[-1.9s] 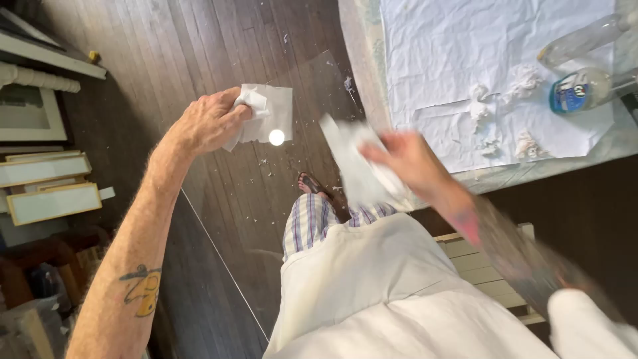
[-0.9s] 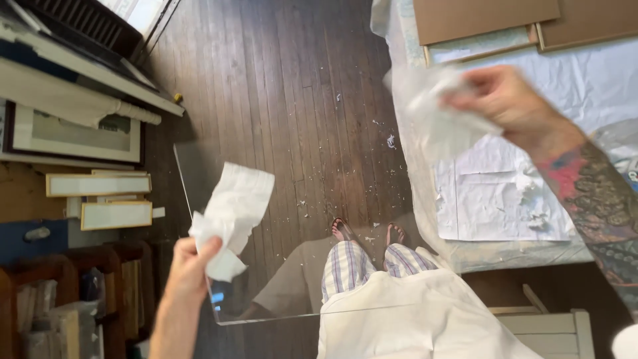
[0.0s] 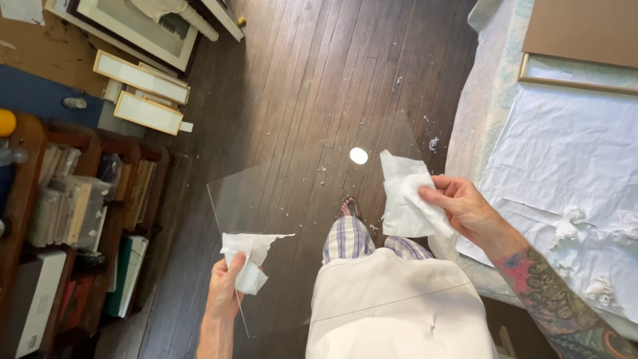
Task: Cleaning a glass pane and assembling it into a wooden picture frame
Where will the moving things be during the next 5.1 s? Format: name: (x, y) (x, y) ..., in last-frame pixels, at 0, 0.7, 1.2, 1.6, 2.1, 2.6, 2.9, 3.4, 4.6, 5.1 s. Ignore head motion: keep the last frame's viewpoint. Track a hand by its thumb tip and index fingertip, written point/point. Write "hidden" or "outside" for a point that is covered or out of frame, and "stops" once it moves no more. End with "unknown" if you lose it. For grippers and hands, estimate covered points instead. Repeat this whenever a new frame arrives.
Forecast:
clear glass pane: (334, 224) (335, 243) (334, 245) (341, 235) stops
white paper towel: (249, 259) (287, 164) (317, 175) (321, 177) (333, 181) stops
white paper towel: (413, 197) (422, 225) (416, 224) (426, 234) (431, 197) (439, 164) (442, 161) (461, 161) stops
left hand: (242, 253)/(253, 260) (289, 171)/(287, 172) (315, 168)/(312, 171) (313, 178)/(316, 176) (325, 180)/(321, 180) (326, 177)/(325, 181) (326, 178)/(324, 181) stops
right hand: (422, 192)/(409, 186) (436, 221)/(430, 213) (428, 221)/(423, 212) (428, 230)/(428, 223) (433, 190)/(433, 187) (443, 147)/(446, 156) (446, 145)/(450, 153) (492, 144)/(475, 152) (456, 154)/(460, 162) (469, 149)/(463, 152)

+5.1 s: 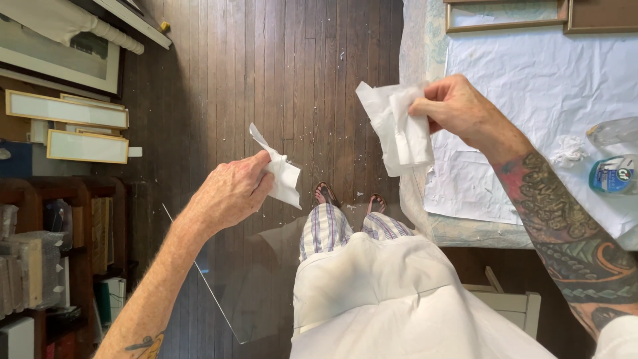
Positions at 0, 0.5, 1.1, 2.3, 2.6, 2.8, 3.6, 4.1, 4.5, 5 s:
white paper towel: (399, 126) (395, 122) (392, 118) (397, 124) (399, 124) (399, 125) (393, 127) (394, 124) (413, 110) (395, 126)
right hand: (406, 109)/(402, 113) (394, 112)/(403, 121) (397, 109)/(408, 118) (405, 113)/(406, 121) (408, 112)/(410, 121) (410, 110)/(412, 120) (394, 117)/(404, 126) (397, 111)/(410, 123) (429, 102)/(427, 114) (393, 117)/(403, 127)

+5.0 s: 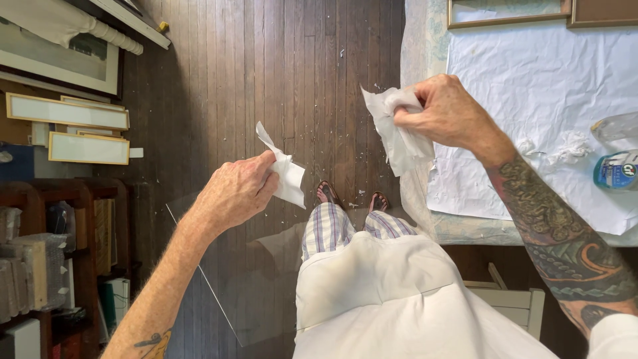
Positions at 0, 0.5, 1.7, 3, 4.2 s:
white paper towel: (399, 126) (401, 124) (403, 124) (435, 99) (419, 237)
right hand: (397, 117)/(407, 127) (401, 112)/(408, 122) (400, 111)/(406, 120) (448, 94)/(438, 109) (418, 238)/(419, 226)

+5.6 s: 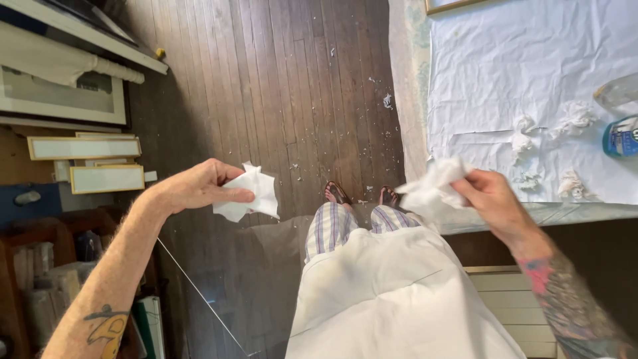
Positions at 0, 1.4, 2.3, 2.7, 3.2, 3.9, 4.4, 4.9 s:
clear glass pane: (297, 239) (292, 235) (290, 176) (278, 156) (297, 190) (297, 202) (311, 189) (322, 177)
white paper towel: (251, 193) (261, 193) (176, 150) (211, 179) (244, 234) (131, 201) (86, 206) (161, 231)
white paper towel: (436, 189) (390, 169) (474, 111) (385, 112) (346, 124) (363, 150) (372, 146) (373, 140)
left hand: (251, 197)/(243, 206) (256, 198)/(251, 200) (173, 153)/(186, 153) (198, 194)/(206, 185) (237, 234)/(244, 222) (97, 207)/(120, 195) (50, 217)/(79, 192) (150, 237)/(165, 236)
right hand: (452, 182)/(442, 178) (382, 179)/(385, 159) (459, 125)/(470, 102) (400, 105)/(387, 109) (366, 113)/(346, 108) (367, 164)/(362, 142) (373, 162)/(369, 143) (375, 147)/(370, 126)

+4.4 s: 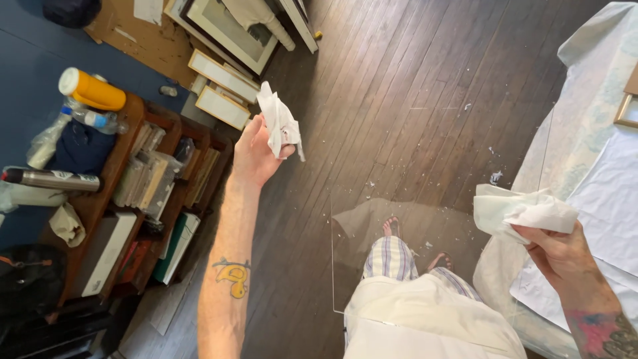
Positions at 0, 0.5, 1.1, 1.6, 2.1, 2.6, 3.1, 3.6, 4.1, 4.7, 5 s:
white paper towel: (282, 125) (296, 174) (325, 236) (321, 230) (310, 226) (311, 223) (419, 276) (395, 227) (400, 240) (337, 238) (348, 256)
left hand: (261, 118)/(281, 112) (288, 173)/(295, 179) (317, 232)/(323, 241) (314, 227)/(321, 223) (302, 226)/(289, 207) (293, 213)/(289, 229) (381, 241)/(388, 244) (377, 229)/(389, 204) (386, 251)/(375, 233) (329, 234)/(336, 238) (335, 262)/(343, 249)
right hand: (514, 225)/(517, 207) (521, 214)/(524, 192) (510, 213)/(516, 202) (517, 218)/(526, 199) (515, 219)/(521, 202) (513, 220)/(519, 200) stops

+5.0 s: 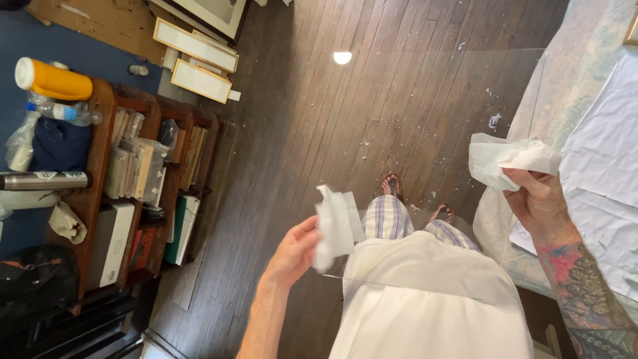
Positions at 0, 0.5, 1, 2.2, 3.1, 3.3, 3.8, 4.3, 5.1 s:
clear glass pane: (427, 170) (421, 164) (416, 166) (416, 170) (415, 178) (414, 178) (419, 182) (413, 180) (410, 177)
white paper towel: (336, 225) (335, 152) (301, 1) (416, 73) (427, 84) (434, 84) (435, 85) (429, 81) (433, 80)
white paper towel: (510, 162) (510, 162) (501, 166) (500, 167) (518, 119) (529, 93) (520, 132) (508, 156) (512, 107)
left hand: (322, 234)/(330, 219) (331, 152)/(335, 146) outside (415, 54)/(413, 65) (416, 71)/(414, 76) (419, 66)/(419, 74) (420, 70)/(421, 76) (411, 72)/(411, 75) (419, 72)/(417, 74)
right hand: (507, 169)/(511, 150) (504, 175)/(514, 150) (494, 180)/(504, 153) (491, 181)/(502, 161) (498, 114)/(517, 102) (507, 107)/(517, 102) (505, 128)/(510, 125) (491, 154)/(496, 147) (506, 106)/(521, 98)

